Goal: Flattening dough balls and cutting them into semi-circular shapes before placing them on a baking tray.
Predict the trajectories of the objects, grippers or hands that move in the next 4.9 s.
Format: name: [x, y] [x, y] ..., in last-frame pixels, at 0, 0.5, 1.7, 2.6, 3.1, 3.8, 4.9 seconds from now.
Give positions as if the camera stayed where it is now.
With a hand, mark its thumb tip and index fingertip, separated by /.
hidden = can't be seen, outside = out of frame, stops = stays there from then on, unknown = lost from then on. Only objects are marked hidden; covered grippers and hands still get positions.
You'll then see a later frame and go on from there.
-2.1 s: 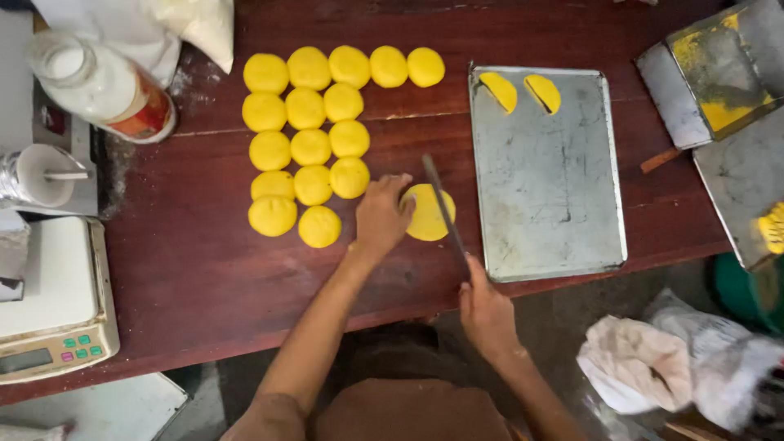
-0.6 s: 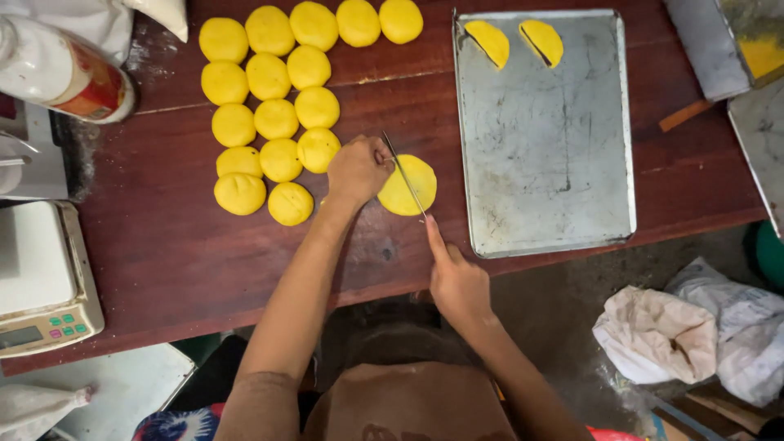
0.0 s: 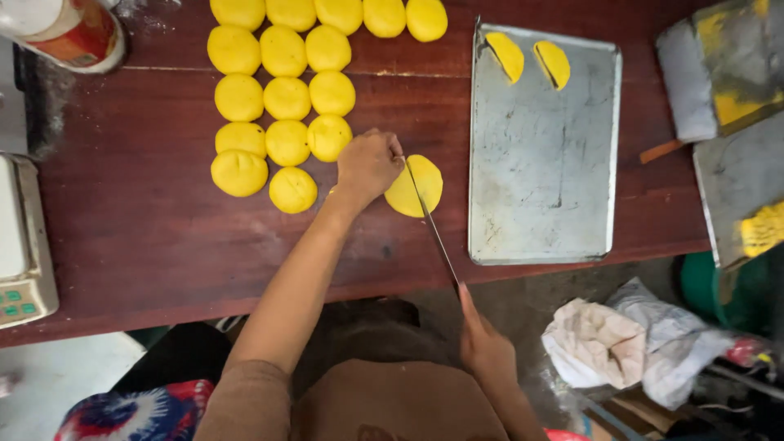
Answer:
long knife with black handle: [439, 243] [363, 152] [277, 140] stops
flat yellow dough piece: [414, 186] [398, 185] [435, 186] [547, 173] [610, 104] [620, 60] [586, 81]
yellow dough semicircle: hidden hidden [382, 183] [361, 192] stops
left hand: [394, 162]/[394, 163] [319, 200]/[315, 176] [417, 199]/[406, 161] [561, 156]/[567, 153] [624, 85]/[613, 84] [628, 54]/[624, 45] [505, 198]/[501, 157]
right hand: [467, 331]/[466, 291] [365, 234]/[367, 196] [435, 187]/[435, 173] [546, 189]/[544, 184] [618, 119]/[615, 119] [634, 67]/[632, 71] [554, 126]/[575, 88]

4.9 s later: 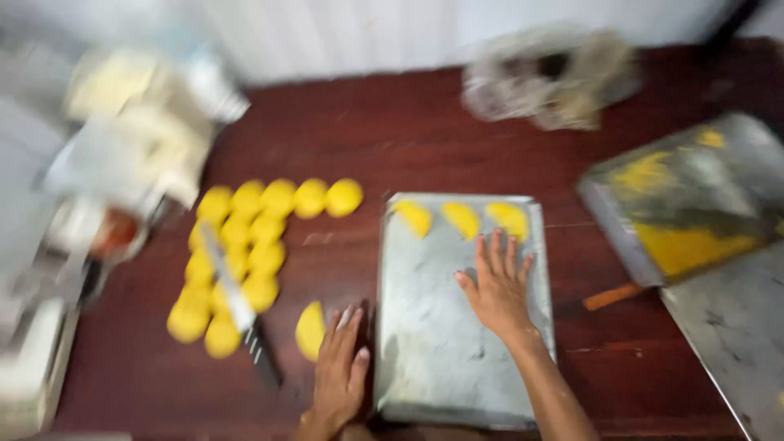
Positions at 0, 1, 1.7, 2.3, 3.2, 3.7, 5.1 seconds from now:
yellow dough semicircle: [310, 331] [338, 335] [337, 337] [364, 336] [420, 258] [421, 250] [409, 248]
left hand: [364, 353]/[361, 314] [300, 338]/[300, 321] [287, 383]/[283, 349] [333, 331]/[335, 327] [404, 243]/[404, 243] [404, 237]/[406, 228] [216, 413]/[218, 395]
right hand: [460, 274]/[482, 238] [328, 405]/[349, 368] [333, 356]/[322, 349] [339, 348]/[348, 335] [424, 257]/[429, 251] [426, 250]/[431, 245] [297, 315]/[304, 289]

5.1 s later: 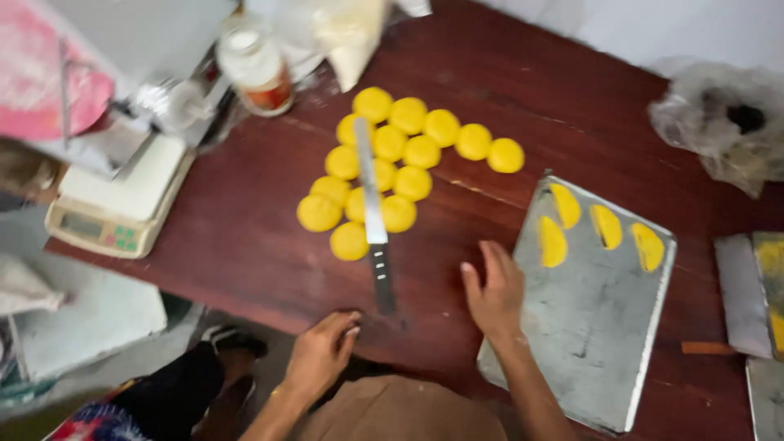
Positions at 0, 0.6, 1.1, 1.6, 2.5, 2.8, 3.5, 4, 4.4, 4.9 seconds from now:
yellow dough piece: [412, 184] [409, 182] [449, 232] [460, 287] [468, 300] [473, 295] [460, 291] [492, 302] [462, 271] [471, 291]
left hand: [352, 335]/[357, 317] [276, 389]/[277, 386] [354, 375]/[365, 356] [455, 293]/[450, 269] [347, 273]/[338, 235] [359, 286]/[354, 247] [331, 370]/[328, 342] [365, 295]/[374, 271] [456, 328]/[471, 283] [467, 325]/[477, 282]
right hand: [468, 267]/[483, 244] [410, 183]/[417, 194] [458, 238]/[477, 217] [475, 289]/[481, 280] [441, 248]/[464, 215] [445, 233]/[466, 199] [448, 232]/[472, 201] [431, 260]/[461, 227] [451, 325]/[472, 274] [455, 348]/[479, 299]

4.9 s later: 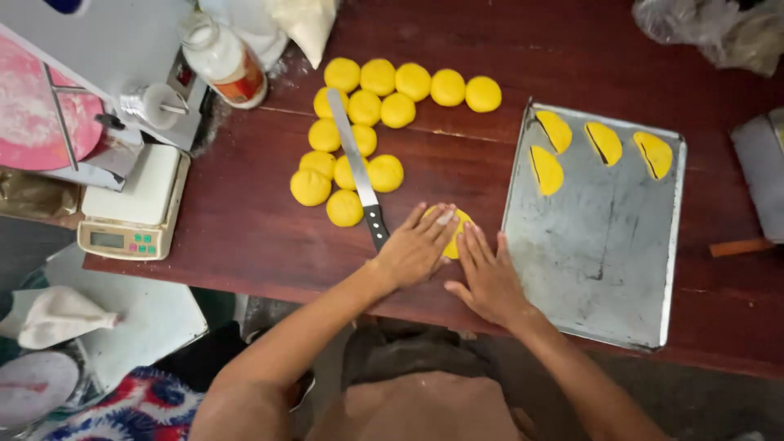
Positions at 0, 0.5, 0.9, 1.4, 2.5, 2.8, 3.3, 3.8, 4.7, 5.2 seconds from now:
long knife with black handle: [360, 175] [360, 175] [360, 175] [360, 175] [360, 175] [360, 175] [331, 163] [470, 264] [435, 242] [434, 244]
yellow dough piece: [454, 233] [452, 227] [451, 242] [449, 239] [435, 234] [439, 240] [413, 226] [423, 234] [430, 228] [431, 229]
left hand: [451, 262]/[454, 220] [432, 291]/[447, 241] [452, 263]/[450, 224] [469, 268]/[461, 212] [424, 283]/[418, 232] [417, 294]/[420, 252] [276, 185]/[272, 151] [409, 284]/[420, 238] [426, 212]/[426, 202] [421, 209]/[422, 203]
right hand: [445, 287]/[459, 237] [444, 294]/[464, 247] [468, 290]/[487, 254] [500, 309]/[524, 276] [413, 303]/[433, 265] [420, 291]/[435, 265] [331, 229]/[346, 192] [447, 309]/[465, 298] [434, 307]/[440, 264] [434, 301]/[437, 256]

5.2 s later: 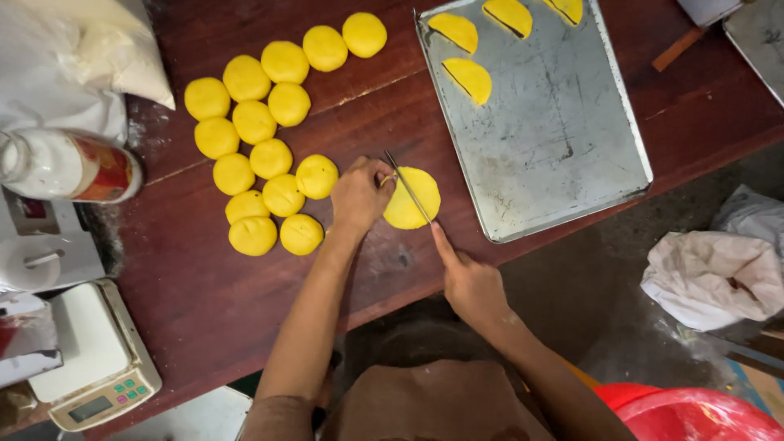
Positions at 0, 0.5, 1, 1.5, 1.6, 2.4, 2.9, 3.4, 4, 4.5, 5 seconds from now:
long knife with black handle: [421, 209] [427, 218] [448, 209] [269, 145] [260, 139] stops
yellow dough piece: [410, 198] [409, 197] [411, 197] [409, 187] [417, 180] [447, 211] [441, 237] [523, 141] [523, 67] [519, 67] [515, 63]
left hand: [391, 185]/[388, 180] [387, 185]/[385, 181] [386, 183]/[382, 164] [400, 192]/[381, 179] [391, 188]/[378, 171] [429, 250]/[415, 215] [436, 220]/[429, 208] [524, 126]/[514, 120] [517, 56]/[511, 49] [508, 52]/[505, 46] [445, 120]/[438, 110]
right hand: [454, 268]/[434, 225] [454, 278]/[436, 237] [462, 287]/[460, 247] [258, 186]/[251, 122] [296, 201]/[283, 142] [451, 223]/[439, 213] [444, 255]/[438, 243] [541, 149]/[538, 141] [549, 59]/[550, 51] [540, 61]/[542, 55] [551, 90]/[562, 61]

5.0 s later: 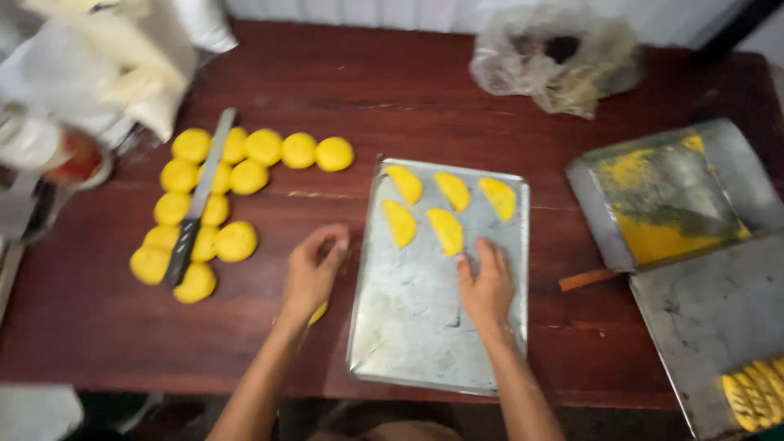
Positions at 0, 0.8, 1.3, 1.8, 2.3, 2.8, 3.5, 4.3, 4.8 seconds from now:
yellow dough semicircle: [318, 312] [341, 289] [336, 300] [484, 267] [507, 227] [508, 228] [471, 218] stops
yellow dough ball: [235, 241] [235, 241] [235, 241] [235, 241] [235, 241] [235, 241] [235, 241] [229, 243] [261, 280]
left hand: [344, 247]/[344, 235] [327, 284]/[323, 267] [335, 304]/[339, 290] [487, 251]/[485, 240] [509, 215]/[514, 201] [508, 213]/[514, 202] [275, 314]/[278, 298] [103, 312]/[107, 301] [234, 297]/[233, 276]
right hand: [458, 260]/[476, 240] [426, 344]/[459, 328] [438, 334]/[451, 314] [506, 276]/[507, 270] [525, 235]/[530, 232] [526, 238]/[530, 235] [447, 253]/[471, 224] [222, 249]/[231, 233] [295, 268]/[304, 251]

